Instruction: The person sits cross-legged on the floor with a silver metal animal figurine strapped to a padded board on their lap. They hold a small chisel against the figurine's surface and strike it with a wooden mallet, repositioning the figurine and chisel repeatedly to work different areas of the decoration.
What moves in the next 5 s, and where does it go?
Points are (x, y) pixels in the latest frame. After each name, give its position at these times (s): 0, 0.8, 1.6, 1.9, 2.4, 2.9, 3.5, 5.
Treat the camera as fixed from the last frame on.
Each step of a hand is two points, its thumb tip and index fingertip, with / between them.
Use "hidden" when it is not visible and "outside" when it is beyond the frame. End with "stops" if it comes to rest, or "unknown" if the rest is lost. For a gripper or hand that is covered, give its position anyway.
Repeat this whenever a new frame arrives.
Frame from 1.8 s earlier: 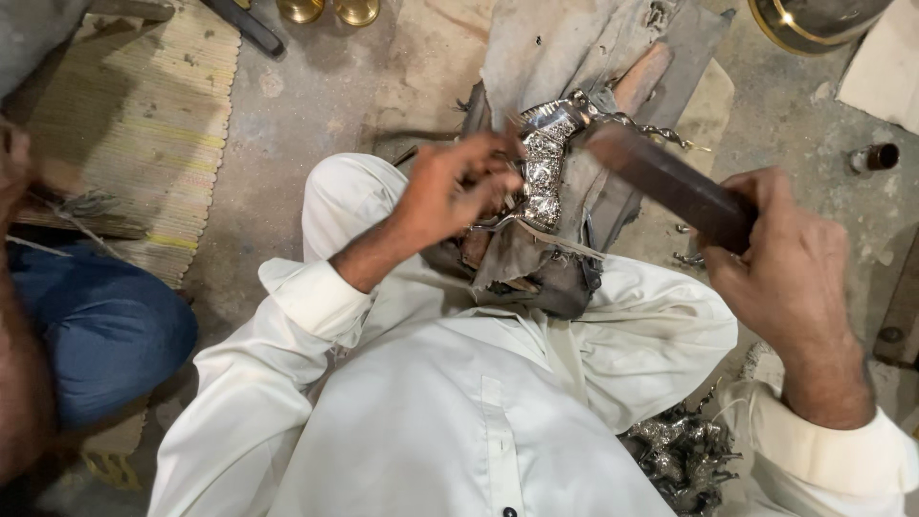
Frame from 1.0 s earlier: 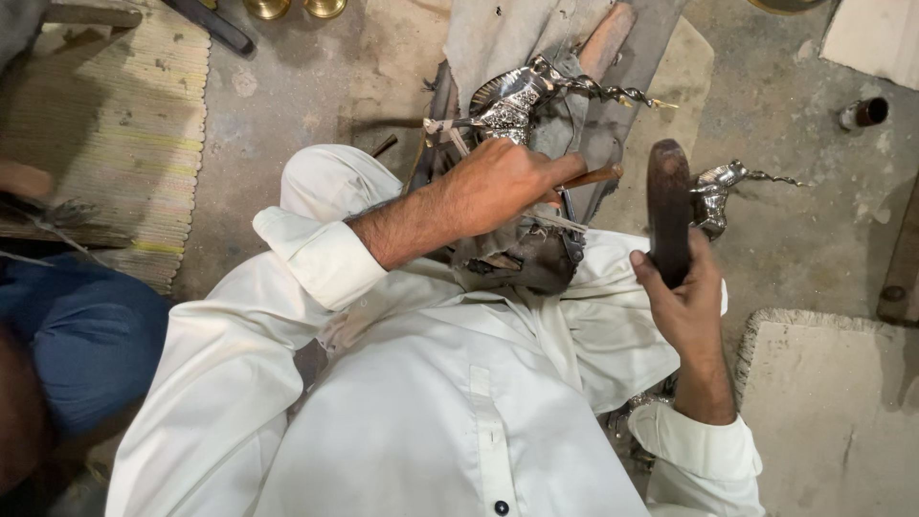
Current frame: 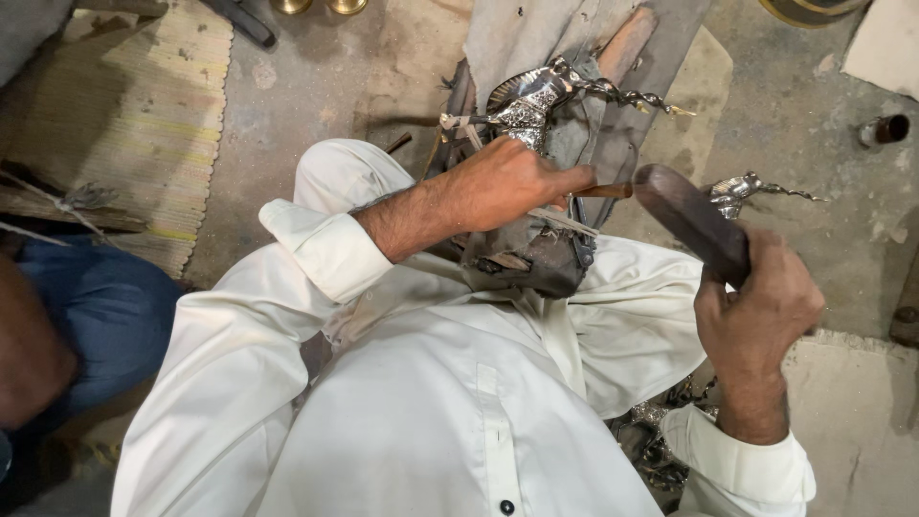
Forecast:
dark wooden mallet stick: (702, 233) (746, 231) (691, 230) (688, 219) (683, 207) (683, 193) (668, 196) (679, 167)
small brown chisel: (600, 191) (584, 188) (562, 180) (556, 175) (549, 166) (548, 161) (491, 61) (552, 131)
left hand: (554, 193)/(584, 174) (532, 188)/(570, 176) (506, 179)/(556, 163) (507, 174)/(553, 162) (499, 174)/(547, 157) (491, 172)/(539, 150) (496, 118)/(498, 81) (519, 161)/(530, 133)
right hand: (721, 254)/(744, 243) (714, 247)/(753, 234) (723, 248)/(734, 219) (722, 246)/(729, 214) (720, 228)/(727, 201) (714, 223)/(727, 196) (664, 241)/(686, 210) (706, 207)/(721, 175)

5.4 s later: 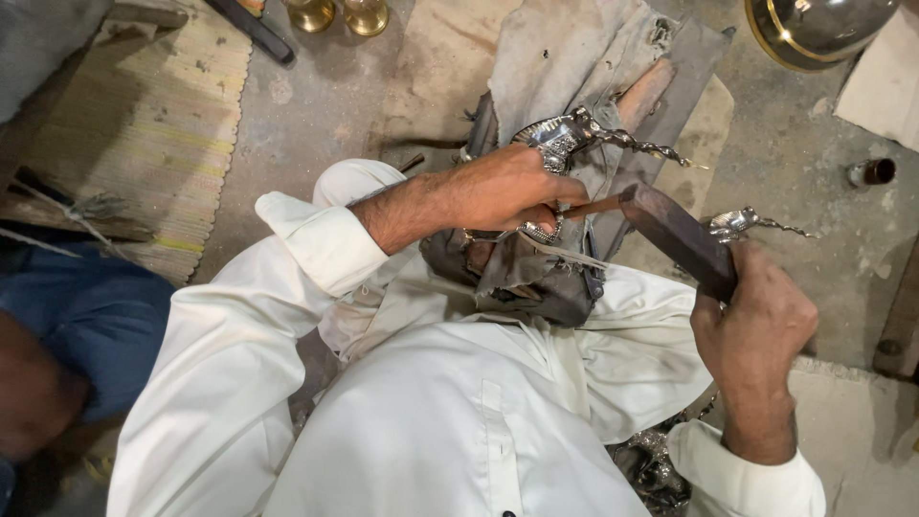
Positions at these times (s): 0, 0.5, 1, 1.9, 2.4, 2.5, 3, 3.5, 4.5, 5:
dark wooden mallet stick: (692, 250) (687, 255) (674, 246) (720, 230) (558, 341) stops
small brown chisel: (592, 208) (584, 209) (588, 193) (544, 154) hidden hidden hidden hidden (507, 147) (514, 194)
large silver horned animal figurine: (551, 155) (551, 155) (551, 155) (551, 155) (551, 155) (551, 155) (551, 155) (551, 155) (547, 173) (562, 173)
grey cloth strap: (560, 253) (560, 253) (560, 253) (560, 253) (516, 235) (515, 233) (505, 203) (504, 200) (514, 218) (538, 221)
left hand: (555, 229)/(573, 205) (549, 229)/(564, 203) (559, 223)/(584, 188) (548, 184)/(551, 150) (466, 166)/(467, 134) (477, 164)/(472, 138) (453, 115)/(458, 116) (435, 106)/(443, 101) (521, 167)/(514, 148) (524, 203)/(518, 203)
right hand: (713, 284)/(730, 252) (711, 285)/(724, 256) (675, 280)/(698, 254) (709, 265)/(742, 245) (607, 286)/(621, 274) (571, 270)/(599, 261) (531, 239)/(564, 234) (535, 245)/(565, 238) (537, 252)/(550, 258) (552, 256)/(569, 243)

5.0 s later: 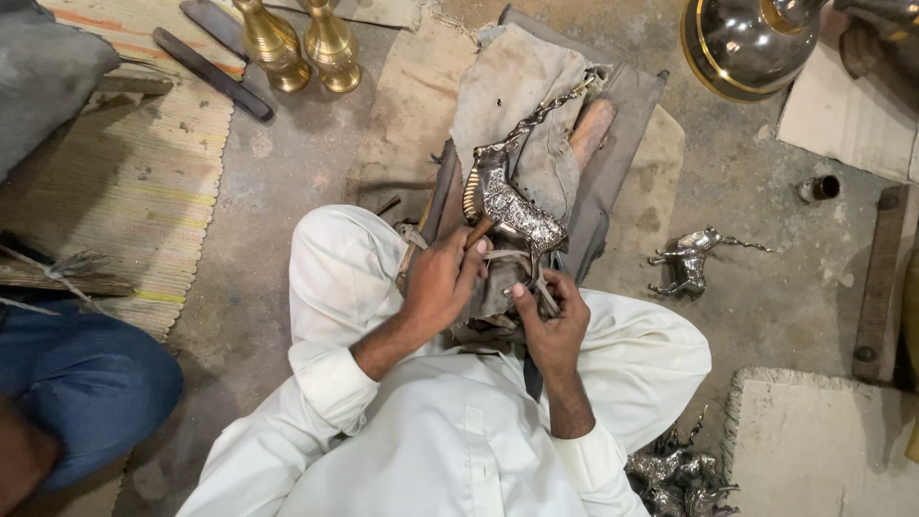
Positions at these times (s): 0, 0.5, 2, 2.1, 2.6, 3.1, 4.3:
small brown chisel: (475, 234) (452, 261) (450, 249) (449, 248) (449, 246) (398, 196) hidden
grey cloth strap: (510, 256) (503, 284) (503, 268) (502, 268) (498, 275) (462, 248) (476, 238)
left hand: (484, 242)/(481, 242) (468, 277)/(468, 258) (468, 261)/(451, 263) (467, 259)/(449, 264) (466, 260)/(445, 262) (407, 223)/(406, 199) (431, 184)/(441, 161)
right hand: (518, 289)/(534, 276) (552, 280)/(548, 274) (532, 299)/(561, 304) (532, 304)/(565, 280) (525, 296)/(541, 287) (521, 294)/(556, 256) (525, 282)/(577, 235)

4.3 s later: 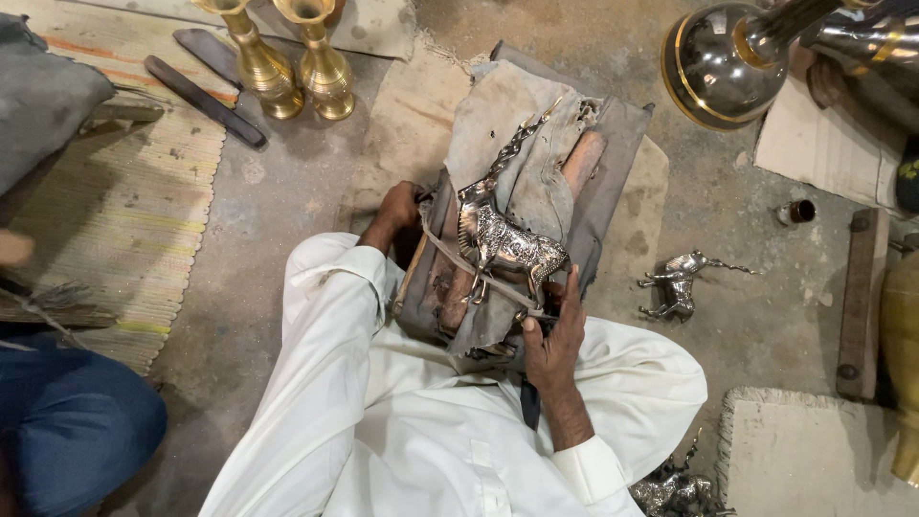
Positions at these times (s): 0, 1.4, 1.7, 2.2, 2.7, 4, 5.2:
dark wooden mallet stick: (528, 402) (528, 402) (528, 402) (528, 402) (528, 402) (640, 406) (658, 241)
small brown chisel: hidden (406, 204) (408, 218) (454, 276) (434, 247) (477, 230) (526, 252)
grey cloth strap: (474, 271) (482, 281) (483, 283) (496, 305) (487, 290) (518, 331) (518, 331)
left hand: (427, 216)/(437, 193) (423, 209)/(429, 192) (425, 233)/(423, 224) (463, 297)/(462, 277) (450, 261)/(444, 236) (488, 273)/(488, 242) (523, 272)/(529, 245)
right hand: (527, 320)/(576, 271) (523, 333)/(551, 298) (519, 332)/(548, 306) (520, 331)/(550, 301) (512, 330)/(542, 296) (647, 421)/(628, 399) (683, 236)/(686, 216)

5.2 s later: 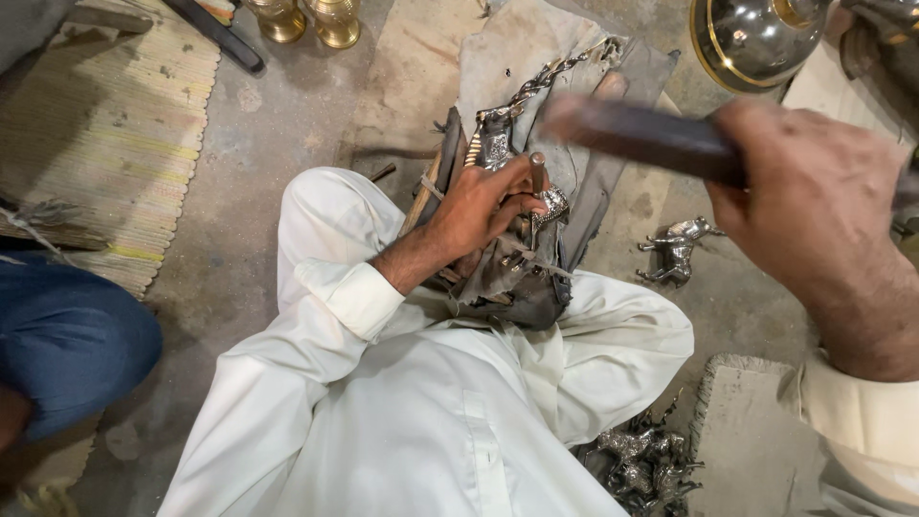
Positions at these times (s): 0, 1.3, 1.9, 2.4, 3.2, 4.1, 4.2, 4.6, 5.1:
dark wooden mallet stick: (689, 148) (733, 179) (668, 210) (672, 225) (680, 217) (679, 204) (666, 208) (685, 194) (654, 197)
small brown chisel: (538, 177) (540, 198) (530, 200) (535, 208) (540, 209) (532, 194) (538, 194) (534, 189) (529, 185)
left hand: (532, 199)/(542, 169) (518, 209)/(536, 189) (522, 212)/(531, 197) (524, 216)/(536, 198) (518, 211)/(538, 192) (509, 205)/(536, 183) (507, 201)/(534, 184) (506, 201)/(529, 182) (508, 197)/(531, 176)
right hand: (712, 156)/(719, 131) (730, 196)/(757, 175) (734, 220)/(730, 205) (733, 231)/(725, 218) (735, 232)/(734, 216) (737, 234)/(736, 213) (733, 229)/(732, 211) (725, 231)/(721, 208) (722, 227)/(724, 201)

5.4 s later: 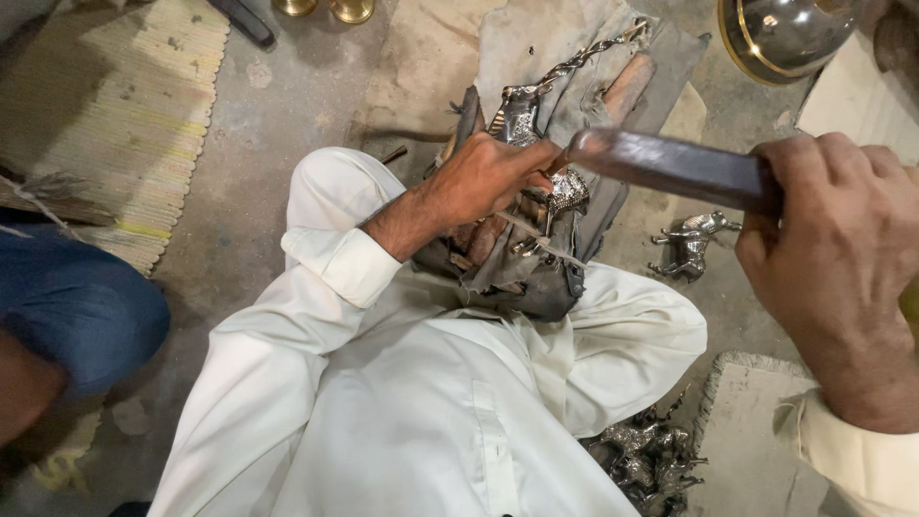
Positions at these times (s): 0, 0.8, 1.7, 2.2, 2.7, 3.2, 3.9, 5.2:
dark wooden mallet stick: (711, 174) (737, 141) (723, 157) (698, 179) (706, 184) (718, 184) (753, 178) (730, 150)
small brown chisel: (557, 164) (554, 159) (556, 160) (549, 168) (558, 167) (569, 156) (561, 130) (549, 148)
left hand: (533, 178)/(550, 157) (525, 175)/(550, 156) (525, 180)/(550, 155) (528, 179)/(553, 153) (531, 179)/(549, 157) (530, 174)/(553, 152) (547, 161)/(552, 126) (512, 169)/(545, 137)
right hand: (772, 220)/(774, 184) (772, 194)/(777, 166) (762, 203)/(767, 173) (759, 212)/(760, 186) (761, 218)/(757, 189) (748, 222)/(758, 204) (702, 206)/(739, 194) (735, 196)/(755, 168)

